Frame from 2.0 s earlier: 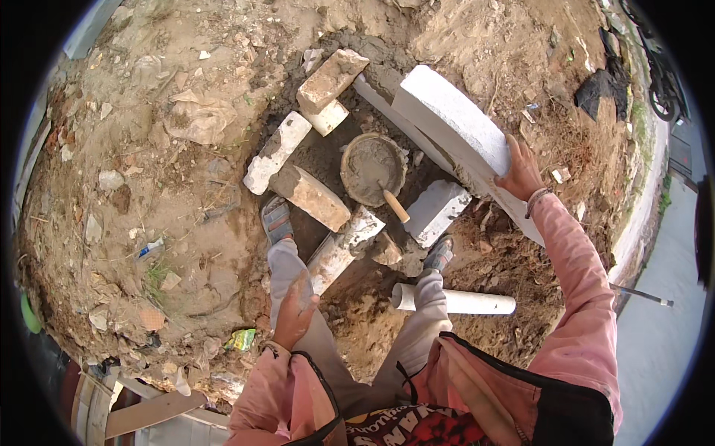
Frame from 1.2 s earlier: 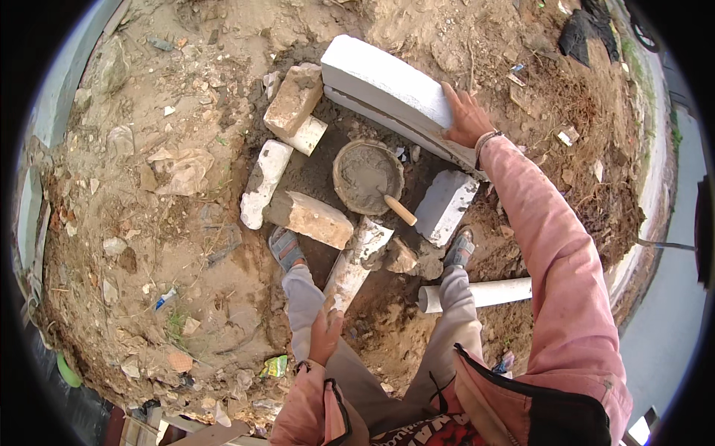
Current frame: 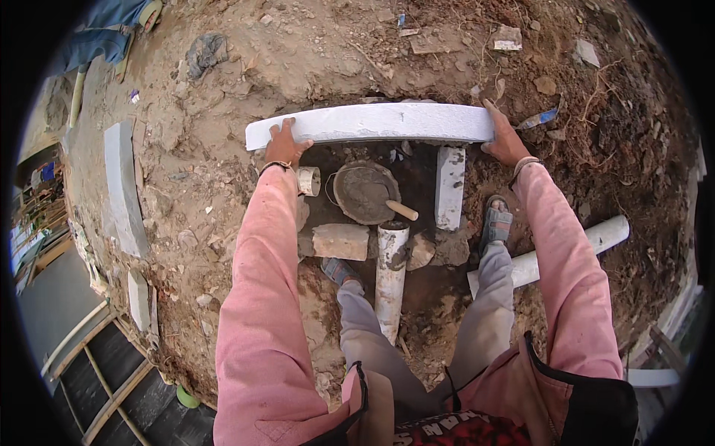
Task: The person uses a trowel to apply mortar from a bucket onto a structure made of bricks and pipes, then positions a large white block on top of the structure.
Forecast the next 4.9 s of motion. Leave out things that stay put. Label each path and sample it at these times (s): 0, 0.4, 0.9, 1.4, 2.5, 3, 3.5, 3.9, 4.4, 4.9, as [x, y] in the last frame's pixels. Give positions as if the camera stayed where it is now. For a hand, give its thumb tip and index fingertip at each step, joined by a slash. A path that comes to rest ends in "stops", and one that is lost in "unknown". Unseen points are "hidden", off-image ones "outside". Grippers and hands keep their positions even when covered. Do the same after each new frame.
large white block: [374, 123] [372, 125] [375, 125] [367, 120] [357, 129] stops
left hand: [309, 143]/[290, 117] [282, 149]/[275, 112] [275, 144]/[271, 113] [299, 155]/[279, 116] [179, 439]/[172, 423] unknown
right hand: [485, 144]/[485, 100] [484, 139]/[486, 100] [487, 139]/[490, 101] [500, 136]/[498, 98] [565, 212]/[565, 197] unknown

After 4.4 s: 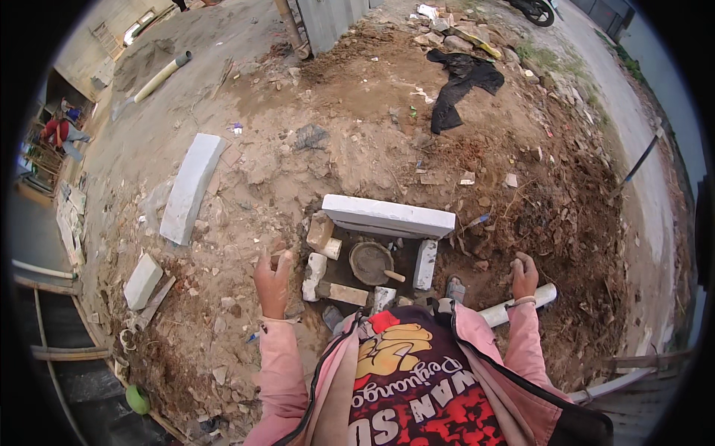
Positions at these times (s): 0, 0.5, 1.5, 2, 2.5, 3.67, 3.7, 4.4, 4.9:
left hand: [287, 263]/[276, 249] [329, 331]/[326, 330] [326, 310]/[323, 309] [347, 302]/[343, 299] [329, 299]/[332, 302] [317, 318]/[314, 319] [320, 315]/[317, 315] [335, 318]/[331, 317] [337, 313]/[334, 312]
right hand: [516, 266]/[516, 260] [482, 304]/[482, 302] [472, 324]/[472, 324] [474, 297]/[475, 295] [454, 278]/[457, 273] [478, 367]/[479, 368] [475, 366]/[475, 366] [495, 324]/[497, 322] [472, 305]/[473, 303]

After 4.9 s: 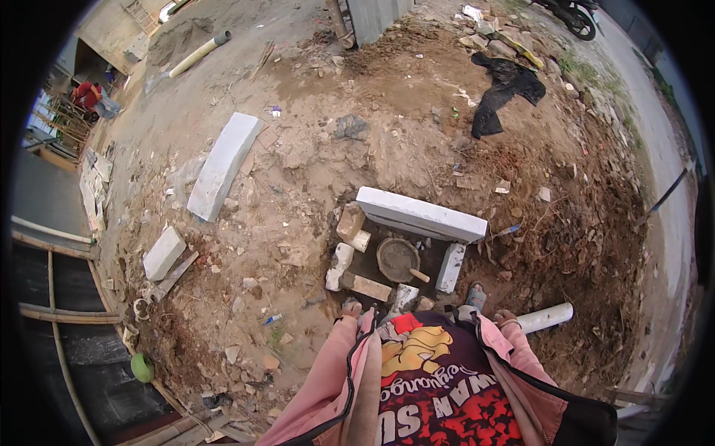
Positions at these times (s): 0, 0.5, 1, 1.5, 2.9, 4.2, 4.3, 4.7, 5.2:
trowel with wooden handle: [412, 271] [412, 271] [412, 271] [412, 271] [405, 266] [423, 269] [414, 268] [420, 261] [438, 237]
mortar bucket: [398, 259] [398, 259] [398, 259] [398, 259] [390, 259] [411, 264] [399, 266] [412, 244] [412, 244]
left hand: [361, 305]/[357, 304] [368, 307]/[367, 308] [359, 345]/[358, 347] [341, 330]/[344, 336] [378, 272]/[373, 269] [392, 273]/[388, 272] [383, 274]/[379, 274] [371, 248]/[363, 247] [394, 211]/[369, 196]
right hand: [493, 314]/[494, 311] [487, 314]/[490, 310] [474, 270]/[475, 266] [458, 314]/[461, 307] [416, 279]/[417, 274] [416, 284]/[415, 280] [415, 282]/[414, 279] [420, 277]/[419, 274] [452, 264]/[447, 260]

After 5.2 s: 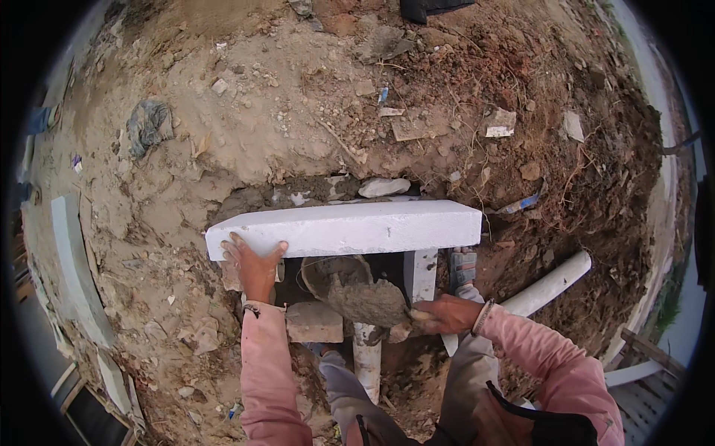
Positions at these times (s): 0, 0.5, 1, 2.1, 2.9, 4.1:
trowel with wooden handle: [385, 307] [352, 297] [378, 297] [548, 97] [567, 67] [517, 81]
left hand: [284, 244]/[229, 234] [282, 245]/[226, 233] [275, 241]/[225, 230] [280, 222]/[257, 223] [281, 224]/[255, 237] [277, 223]/[252, 235]
right hand: [426, 326]/[416, 312] [370, 311]/[371, 301] [404, 328]/[401, 303] [537, 124]/[543, 116] [563, 112]/[571, 103] [513, 134]/[526, 111]

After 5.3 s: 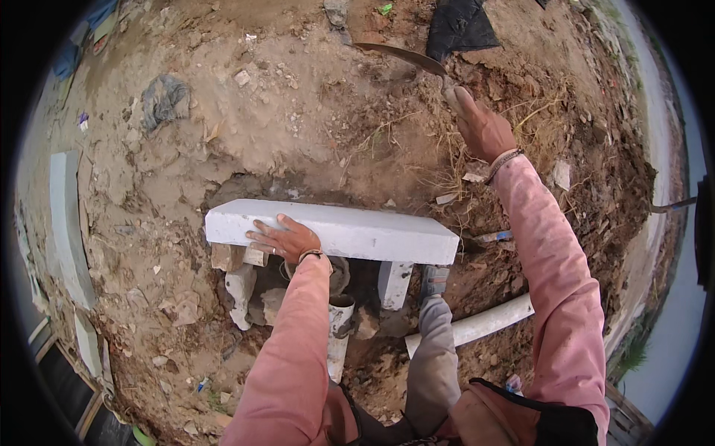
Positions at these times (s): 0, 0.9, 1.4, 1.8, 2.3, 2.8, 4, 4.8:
trowel with wooden handle: [422, 64] [432, 146] [408, 127] [391, 133] [368, 132] [327, 100] [365, 174] [413, 195]
right hand: [460, 122]/[453, 94] [463, 192]/[468, 168] [441, 173]/[443, 151] [419, 166]/[418, 148] [406, 148]/[399, 134] [375, 125]/[367, 115] [395, 186]/[391, 178] [439, 217]/[435, 197]

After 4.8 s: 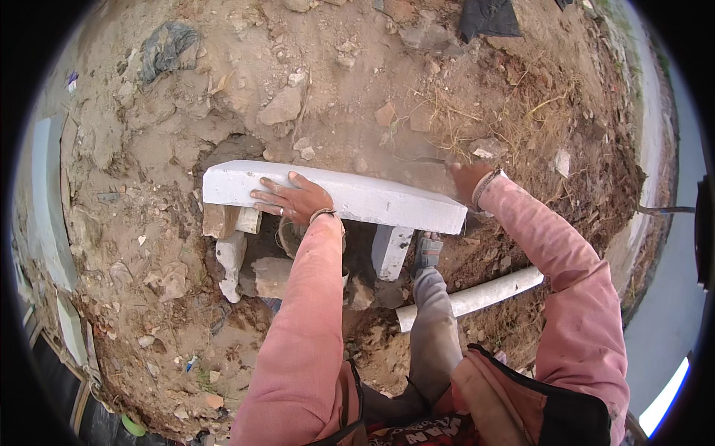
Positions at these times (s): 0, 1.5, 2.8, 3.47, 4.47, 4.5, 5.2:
trowel with wooden handle: [433, 162] [506, 186] [299, 139] [334, 117] [281, 74] [276, 85] [314, 94]
left hand: [294, 171]/[262, 179] [291, 166]/[262, 174] [305, 169]/[274, 175] [304, 175]/[271, 181] [313, 164]/[279, 170] [310, 169]/[277, 175] [308, 171]/[276, 177]
right hand: [458, 186]/[455, 167] [495, 233]/[507, 219] [336, 148]/[327, 132] [370, 133]/[358, 109] [323, 106]/[317, 95] [320, 114]/[314, 103] [355, 126]/[349, 115]

